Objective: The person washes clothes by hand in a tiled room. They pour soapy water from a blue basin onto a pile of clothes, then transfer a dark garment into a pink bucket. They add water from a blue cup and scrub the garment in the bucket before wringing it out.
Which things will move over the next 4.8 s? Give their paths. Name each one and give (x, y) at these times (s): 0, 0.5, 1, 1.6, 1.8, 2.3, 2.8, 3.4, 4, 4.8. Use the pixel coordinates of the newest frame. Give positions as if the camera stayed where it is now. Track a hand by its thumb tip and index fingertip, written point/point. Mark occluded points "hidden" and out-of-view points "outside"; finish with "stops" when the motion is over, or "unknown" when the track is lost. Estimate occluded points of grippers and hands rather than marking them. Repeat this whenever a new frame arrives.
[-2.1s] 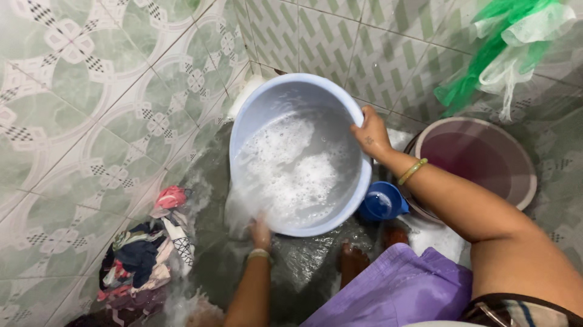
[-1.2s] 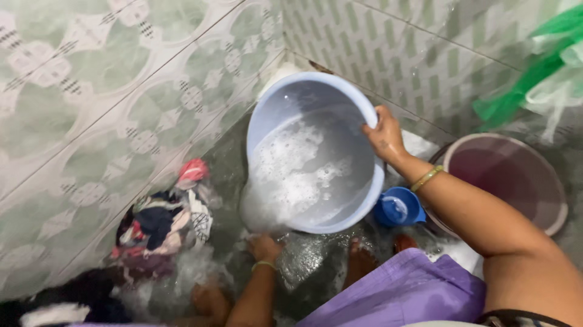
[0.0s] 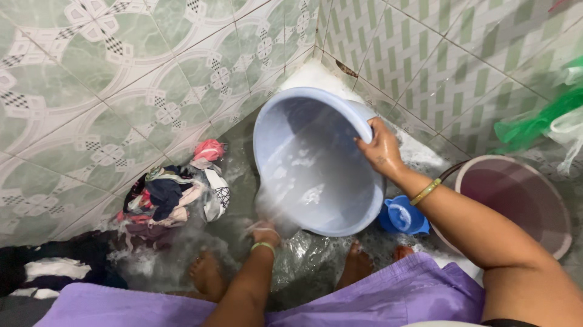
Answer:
light blue plastic basin: (320, 162) (316, 168) (307, 149) (355, 147) (348, 138) (350, 147) (345, 149) (333, 159) (301, 152) (378, 129)
right hand: (356, 138)/(365, 128) (339, 145)/(347, 134) (331, 114)/(336, 91) (422, 139)/(429, 106) (413, 127)/(418, 99) (417, 153)/(425, 124) (398, 130)/(405, 95) (344, 185)/(327, 143) (321, 204)/(285, 185) (443, 136)/(457, 126)

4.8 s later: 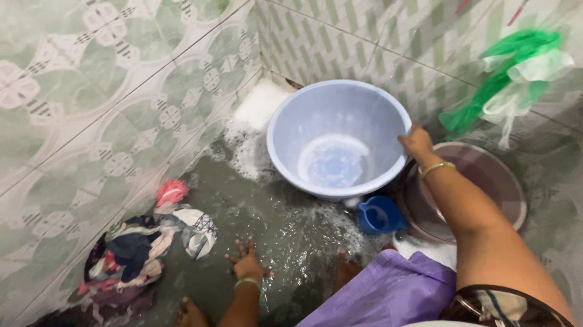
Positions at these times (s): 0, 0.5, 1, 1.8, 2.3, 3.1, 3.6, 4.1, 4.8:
light blue plastic basin: (339, 140) (345, 148) (345, 148) (345, 148) (341, 148) (355, 147) (360, 150) (357, 150) (314, 151)
left hand: (272, 274)/(249, 236) (274, 270)/(252, 235) (273, 261)/(250, 240) (282, 166)/(271, 166) (317, 186)/(288, 183) (338, 189)/(300, 182) (349, 194)/(309, 191) (322, 186)/(290, 173) (295, 212)/(300, 210)
right hand: (398, 137)/(408, 127) (397, 47)/(439, 10) unknown

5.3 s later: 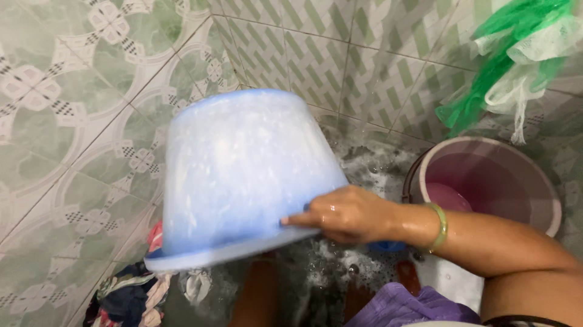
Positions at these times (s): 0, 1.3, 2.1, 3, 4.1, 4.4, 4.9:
light blue plastic basin: (251, 180) (318, 154) stops
pink plastic bucket: (487, 195) (479, 184) (478, 250) (494, 192) (337, 125) (325, 142) (314, 143)
left hand: (268, 214)/(268, 205) (167, 255)/(154, 240) (161, 287)/(162, 269) (153, 296)/(142, 269) (159, 283)/(158, 263) (170, 282)/(176, 256) (186, 274)/(192, 250)
right hand: (318, 224)/(287, 215) (422, 169)/(425, 147) (485, 224)/(494, 225) outside (350, 119)/(355, 109) (329, 159)/(325, 156) (322, 165)/(316, 157)

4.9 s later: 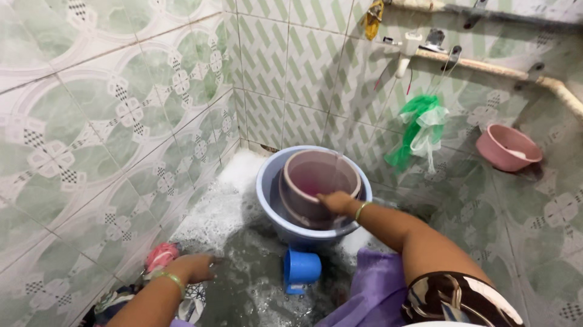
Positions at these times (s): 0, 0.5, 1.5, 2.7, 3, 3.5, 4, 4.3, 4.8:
light blue plastic basin: (313, 196) (313, 196) (321, 201) (343, 208) (346, 216) (342, 207) (346, 201) (341, 198) (330, 195)
pink plastic bucket: (319, 184) (322, 186) (329, 195) (329, 195) (337, 203) (340, 191) stops
blue plastic mug: (302, 269) (302, 269) (302, 269) (302, 269) (302, 269) (302, 269) (301, 262) (323, 266) (342, 271)
pile of small multicolored clothes: (159, 295) (159, 295) (159, 295) (159, 295) (159, 295) (159, 295) (159, 295) (159, 295) (138, 295)
left hand: (212, 279)/(216, 263) (214, 278)/(219, 266) (213, 281)/(216, 265) (192, 287)/(194, 269) (166, 287)/(168, 281) (275, 263)/(264, 253) (299, 272)/(279, 257) (317, 274)/(314, 265) (126, 277)/(75, 318)
right hand: (323, 203)/(318, 198) (340, 204)/(339, 200) (332, 241)/(321, 229) (354, 256)/(347, 239) (342, 230)/(339, 215) (349, 243)/(339, 229) (352, 244)/(332, 228) (346, 238)/(330, 226) (337, 245)/(326, 228)

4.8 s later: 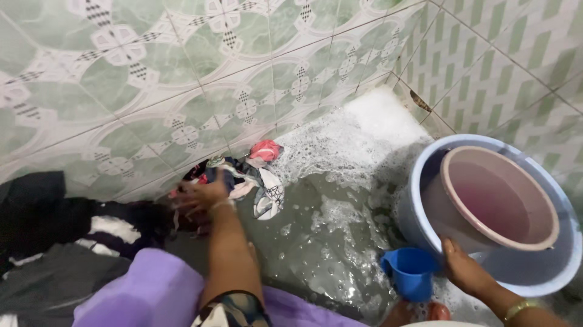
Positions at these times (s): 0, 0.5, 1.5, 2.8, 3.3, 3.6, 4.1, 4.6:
light blue plastic basin: (492, 216) (485, 213) (496, 219) (513, 243) (506, 249) stops
pile of small multicolored clothes: (228, 189) (242, 193) (345, 246) (358, 270) stops
bundle of gray and black clothes: (50, 250) (50, 250) (50, 250) (50, 250) (50, 250) (50, 250) (61, 261) (54, 250)
left hand: (224, 169)/(180, 182) (250, 193)/(226, 180) (320, 214)/(311, 202) (280, 177)/(288, 156) (144, 270)/(138, 255) (66, 281)/(30, 268) (80, 287)/(35, 245) (55, 252)/(33, 238)
right hand: (444, 263)/(441, 235) (442, 261)/(439, 249) (443, 259)/(437, 236) (433, 260)/(438, 243) (429, 212)/(427, 195) unknown

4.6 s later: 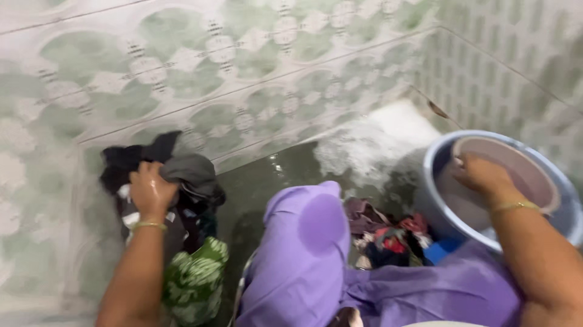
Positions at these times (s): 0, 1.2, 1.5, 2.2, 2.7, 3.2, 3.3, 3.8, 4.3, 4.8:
bundle of gray and black clothes: (164, 186) (340, 183) stops
bundle of maroon, white and teal clothes: (193, 223) (193, 223) (193, 223) (193, 223) (160, 209) (156, 199) (159, 196) (180, 192) (341, 134) (348, 172)
left hand: (173, 180)/(163, 167) (220, 232)/(223, 233) (208, 240)/(219, 237) (174, 222)/(178, 213) (166, 215)/(143, 205) (168, 210)/(108, 202) (166, 205)/(109, 204) (198, 193)/(176, 186) (338, 123)/(331, 118) (209, 176)/(174, 166)
right hand: (455, 174)/(461, 160) (405, 163)/(403, 147) (394, 165)/(391, 150) (399, 177)/(395, 164) (382, 201)/(373, 193) (242, 195)/(237, 175) (216, 198)/(213, 174) (212, 209)/(208, 202) (360, 140)/(363, 146) (323, 177)/(329, 166)

